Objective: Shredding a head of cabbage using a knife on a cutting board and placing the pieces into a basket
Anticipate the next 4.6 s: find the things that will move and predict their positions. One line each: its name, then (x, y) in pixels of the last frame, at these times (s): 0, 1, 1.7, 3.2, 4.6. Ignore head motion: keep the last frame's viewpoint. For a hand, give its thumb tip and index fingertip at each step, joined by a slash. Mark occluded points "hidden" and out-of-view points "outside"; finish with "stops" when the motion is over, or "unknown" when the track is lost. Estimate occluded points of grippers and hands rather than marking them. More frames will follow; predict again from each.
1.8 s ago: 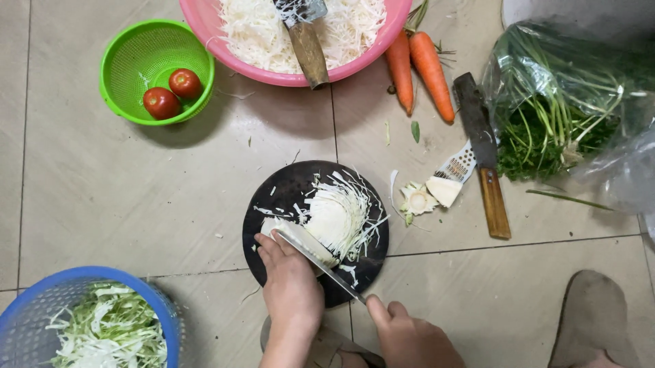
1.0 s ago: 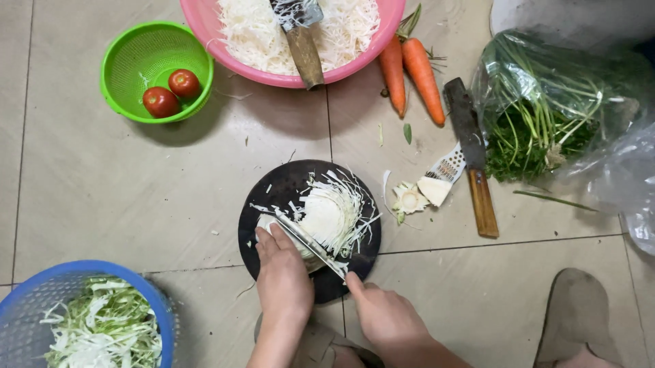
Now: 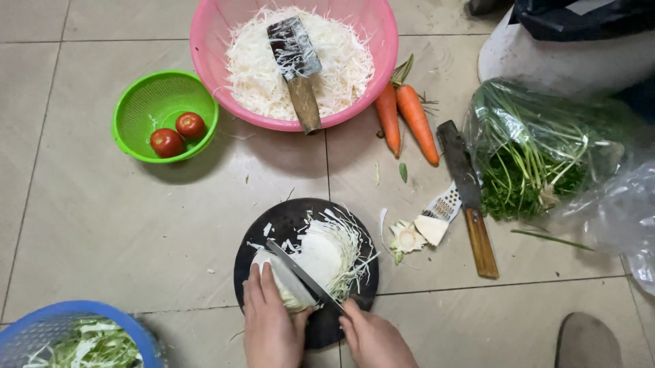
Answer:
steel kitchen knife with dark handle: (305, 278) (408, 306) (369, 311) (385, 253) (418, 235)
cabbage wedge: (281, 278) (274, 288) (274, 288) (274, 288) (263, 295)
bunch of shredded cabbage: (330, 251) (333, 242) (328, 246) (115, 286) (115, 286)
blue plastic basket: (78, 346) (78, 346) (78, 346) outside (101, 285)
left hand: (310, 310)/(265, 264) (354, 262)/(330, 229) (354, 256)/(325, 227) (167, 343)/(137, 321) (271, 318)/(240, 284)
right hand: (343, 323)/(345, 314) (426, 343)/(421, 350) (374, 321)/(373, 329) (402, 301)/(402, 307) (396, 276)/(412, 267)

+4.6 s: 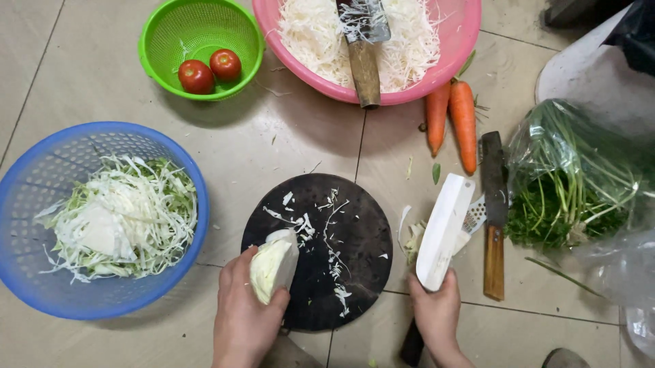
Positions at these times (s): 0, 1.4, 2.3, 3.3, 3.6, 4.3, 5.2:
steel kitchen knife with dark handle: (442, 240) (336, 287) (310, 291) (291, 272) (287, 269) (280, 249) (489, 278)
cabbage wedge: (273, 266) (240, 291) (271, 288) (279, 279) (280, 277) (283, 278) (277, 270)
left hand: (281, 292)/(253, 249) (231, 309)/(216, 277) (278, 305)/(253, 265) (291, 301)/(259, 254) (293, 301)/(259, 254) (299, 293)/(259, 254) (404, 254)/(395, 236)
right hand: (411, 276)/(427, 271) (369, 320)/(372, 319) (356, 342)/(339, 305) (346, 346)/(321, 297) (344, 338)/(320, 295) (326, 310)/(309, 278) (468, 332)/(462, 336)

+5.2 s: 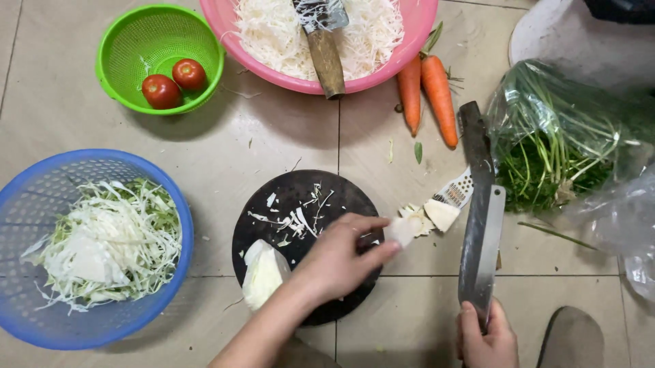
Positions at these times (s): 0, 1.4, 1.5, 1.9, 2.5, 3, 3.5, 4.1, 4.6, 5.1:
steel kitchen knife with dark handle: (481, 250) (313, 247) (304, 248) (308, 275) (317, 277) (298, 251) (300, 269) (308, 272) (294, 248) (303, 254)
cabbage wedge: (264, 274) (276, 253) (274, 256) (281, 255) (286, 252) (287, 256) (284, 254) (289, 253) (292, 259) (289, 260)
small white slice of cabbage core: (399, 232) (444, 257) stops
left hand: (387, 240)/(378, 223) (301, 303)/(301, 268) (299, 295)/(285, 266) (280, 281)/(263, 245) (303, 277)/(267, 241) (291, 279)/(268, 241) (291, 283)/(264, 247) (293, 277)/(264, 244) stops
right hand: (466, 307)/(462, 311) (347, 290)/(337, 267) (346, 295)/(336, 270) (356, 325)/(356, 306) (374, 345)/(370, 328) (333, 292)/(341, 292) (354, 324)/(355, 318) (373, 339)/(361, 321) (340, 297)/(337, 288) (347, 305)/(354, 301)

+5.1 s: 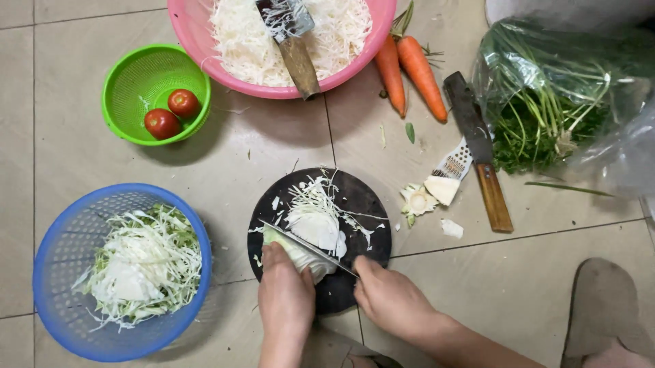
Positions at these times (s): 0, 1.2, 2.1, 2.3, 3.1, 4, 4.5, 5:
steel kitchen knife with dark handle: (310, 248) (313, 261) (306, 250) (307, 248) (325, 272) (305, 251) (322, 258) (309, 251)
right hand: (358, 289)/(364, 284) (375, 308)/(365, 294) (370, 298)/(353, 282) (366, 290)/(350, 277) (382, 317)/(375, 301) (353, 281)/(360, 282) (369, 296)/(375, 296) (361, 289)/(360, 284)

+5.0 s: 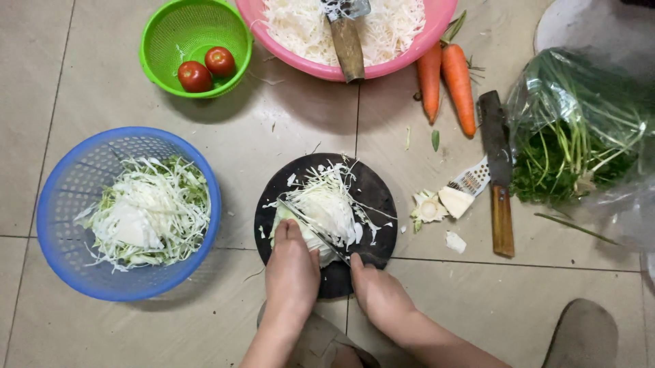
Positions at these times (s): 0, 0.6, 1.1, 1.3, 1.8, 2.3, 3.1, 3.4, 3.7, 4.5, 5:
steel kitchen knife with dark handle: (315, 233) (334, 263) (329, 258) (318, 244) (304, 230) (310, 230) (345, 276) (341, 270) (305, 233) (317, 242) (312, 237)
left hand: (313, 252)/(289, 220) (304, 261)/(283, 226) (308, 257)/(290, 229) (313, 253)/(291, 224) (314, 253)/(288, 223) (313, 253)/(288, 224) (311, 258)/(286, 227) (315, 252)/(289, 229) (311, 259)/(288, 229) (293, 259)/(291, 229) (310, 261)/(293, 231)
right hand: (360, 280)/(359, 274) (394, 324)/(391, 316) (396, 319)/(382, 297) (376, 298)/(367, 292) (352, 278)/(348, 271) (344, 270)/(351, 270) (383, 358)/(396, 329) (380, 327)/(390, 301) (347, 281)/(348, 278) (355, 295)/(358, 294) (352, 289)/(353, 284)

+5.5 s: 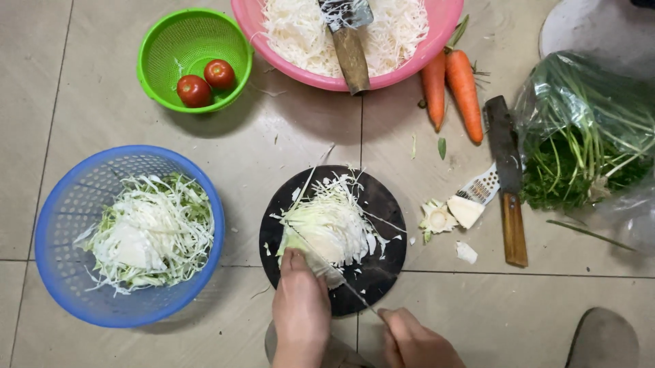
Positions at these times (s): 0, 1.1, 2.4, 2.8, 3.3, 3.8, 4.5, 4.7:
steel kitchen knife with dark handle: (340, 279) (317, 259) (352, 298) (344, 288) (316, 258) (324, 260) (408, 215) (406, 220)
cabbage wedge: (307, 261) (308, 262) (311, 261) (311, 262) (307, 262) (308, 266) (297, 276) (297, 276)
left hand: (315, 280)/(295, 254) (319, 278)/(296, 248) (311, 271)/(293, 248) (319, 279)/(293, 249) (318, 280)/(295, 249) (331, 282)/(287, 242) (302, 221)/(280, 196) (309, 183)/(296, 168)
right hand: (390, 338)/(381, 315) (362, 310)/(362, 305) outside/(406, 357) outside/(395, 328) (352, 307)/(356, 304) (361, 302)/(369, 300) (439, 264)/(431, 241) (438, 266)/(430, 249)

